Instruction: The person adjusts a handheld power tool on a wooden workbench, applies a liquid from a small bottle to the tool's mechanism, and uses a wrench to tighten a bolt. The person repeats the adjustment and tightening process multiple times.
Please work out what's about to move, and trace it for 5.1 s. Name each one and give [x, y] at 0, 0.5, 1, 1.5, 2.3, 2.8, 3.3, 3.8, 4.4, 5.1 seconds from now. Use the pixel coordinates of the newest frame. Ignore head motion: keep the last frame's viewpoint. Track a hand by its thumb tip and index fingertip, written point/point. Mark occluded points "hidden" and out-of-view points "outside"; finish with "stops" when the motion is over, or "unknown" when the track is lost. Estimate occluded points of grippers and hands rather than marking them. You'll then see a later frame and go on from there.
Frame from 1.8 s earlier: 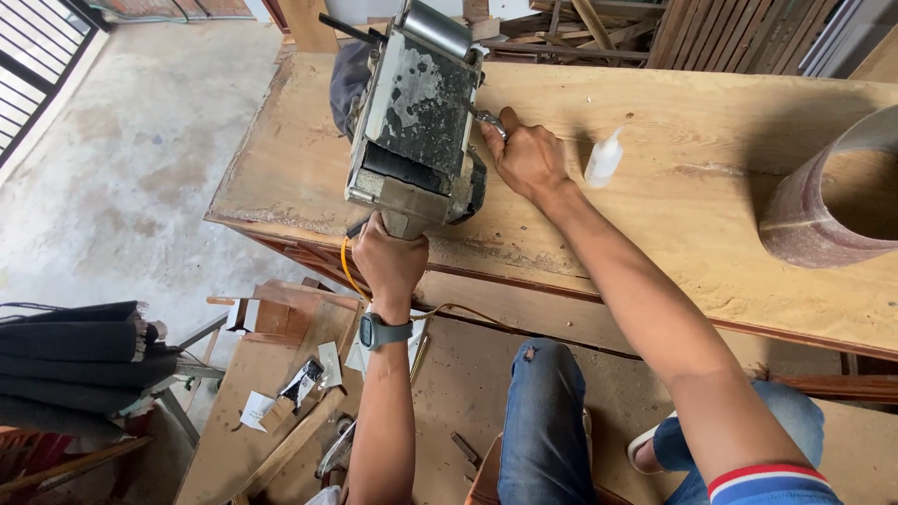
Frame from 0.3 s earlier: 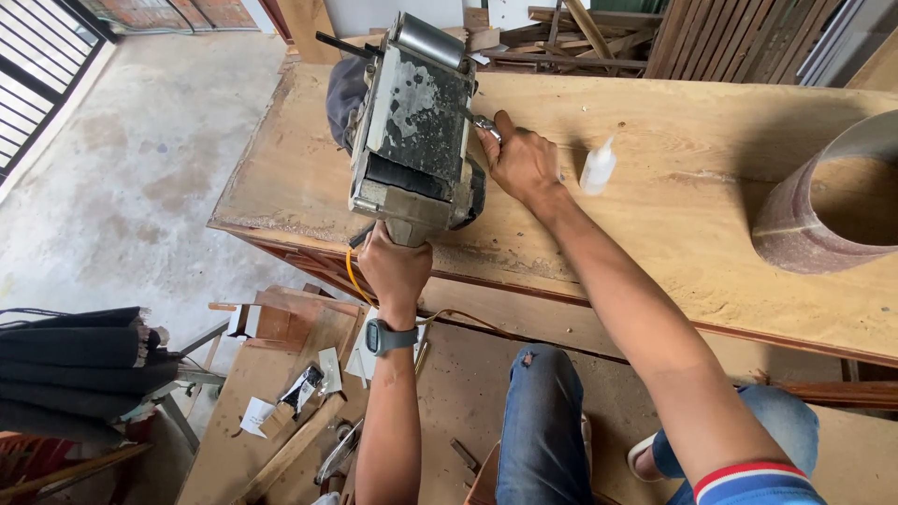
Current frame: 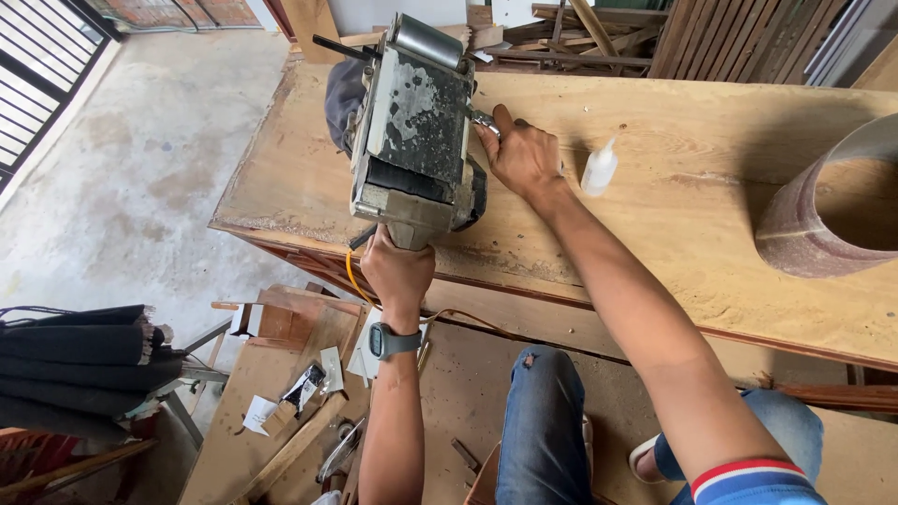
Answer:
metal utility knife: [488, 125] [489, 124] [489, 119] [512, 113] [482, 118] [480, 124] [483, 119] [480, 126] stops
right hand: [487, 139]/[501, 123] [480, 134]/[494, 121] [484, 135]/[499, 119] [499, 103]/[524, 108] [482, 97]/[489, 139] [479, 105]/[485, 148] [479, 96]/[488, 142] [482, 108]/[490, 153] stops

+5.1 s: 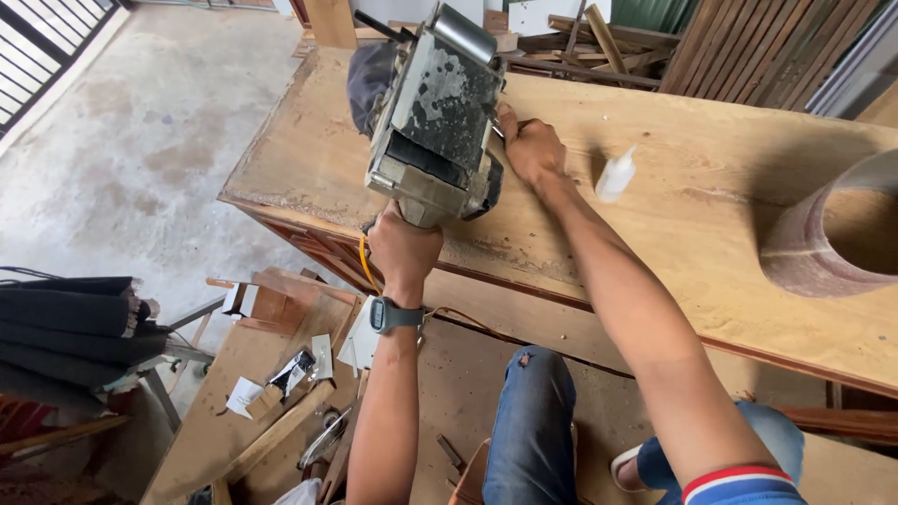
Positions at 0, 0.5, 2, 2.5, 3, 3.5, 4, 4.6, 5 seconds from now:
gray belt sander: [438, 114] [436, 116] [437, 118] [434, 118] [437, 118] [437, 116] [435, 122] [475, 126] [424, 119]
metal utility knife: [498, 132] [498, 125] [514, 174] [515, 177] [520, 170] [525, 153] [555, 203] stops
left hand: [427, 233]/[414, 222] [424, 235]/[412, 224] [436, 231]/[421, 229] [429, 234]/[419, 231] [440, 234]/[429, 230] [438, 237]/[430, 237] [443, 236]/[425, 236] [462, 239]/[420, 152] [424, 229]/[396, 208]
right hand: [499, 114]/[501, 156] [499, 106]/[502, 148] [509, 180]/[511, 176] [510, 184]/[508, 174] [512, 173]/[508, 160] [512, 156]/[512, 142] [525, 196]/[525, 175] [534, 218]/[544, 178] [539, 220]/[547, 181]

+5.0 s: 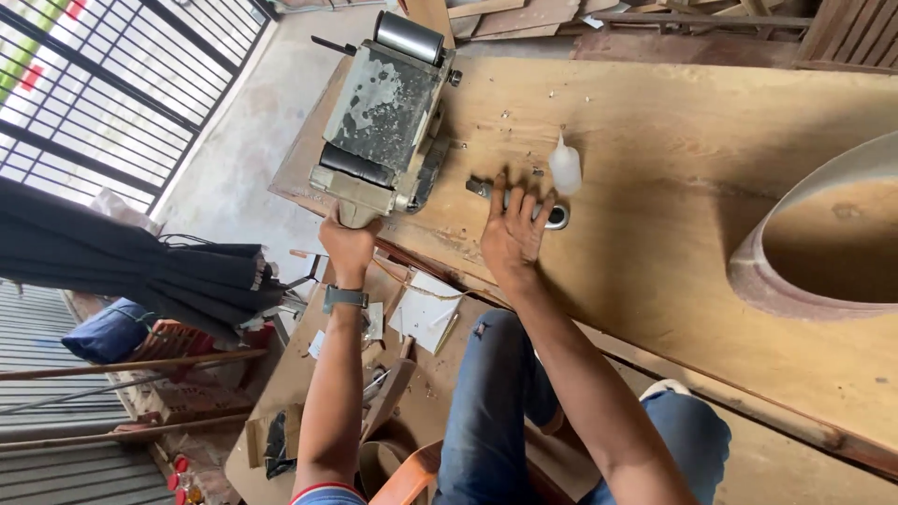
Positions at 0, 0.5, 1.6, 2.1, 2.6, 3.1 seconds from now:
metal utility knife: [518, 201] [516, 212] [465, 163] [466, 156] [468, 147] [482, 146]
left hand: [383, 218]/[361, 200] [394, 231]/[369, 212] [396, 234]/[392, 226] [402, 237]/[397, 233] [400, 232]/[397, 228] [389, 235]/[363, 233]
right hand: [497, 212]/[502, 174] [500, 218]/[501, 183] [445, 161]/[472, 167] [449, 155]/[477, 164] [449, 154]/[478, 159] [459, 148]/[487, 137]

